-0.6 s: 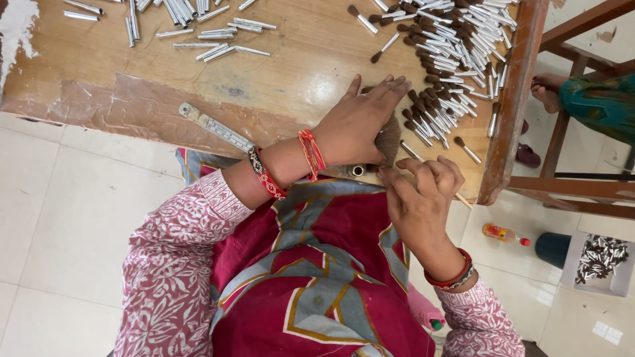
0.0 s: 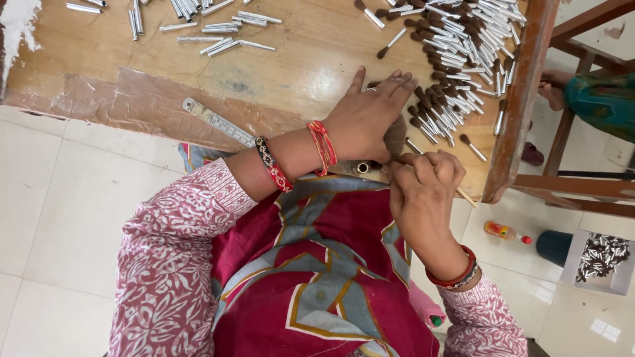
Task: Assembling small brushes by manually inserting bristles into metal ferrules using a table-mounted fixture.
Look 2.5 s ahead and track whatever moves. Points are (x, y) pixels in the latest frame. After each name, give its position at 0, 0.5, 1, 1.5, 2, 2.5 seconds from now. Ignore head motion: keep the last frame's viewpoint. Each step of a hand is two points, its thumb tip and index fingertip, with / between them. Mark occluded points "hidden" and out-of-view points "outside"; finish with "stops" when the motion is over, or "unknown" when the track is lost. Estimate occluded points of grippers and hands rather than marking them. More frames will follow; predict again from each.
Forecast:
small tuft of brown bristles: (391, 163) (380, 169) (376, 176) (364, 200) (365, 213) (357, 212)
left hand: (383, 156)/(412, 79) (387, 146)/(418, 78) (373, 149)/(377, 78) (354, 208)/(352, 191) (361, 212)/(364, 212) (359, 212)/(362, 213)
right hand: (391, 173)/(390, 166) (388, 179)/(389, 165) (390, 186)/(380, 171) (373, 205)/(372, 195) (369, 225)/(376, 200) (382, 216)/(384, 206)

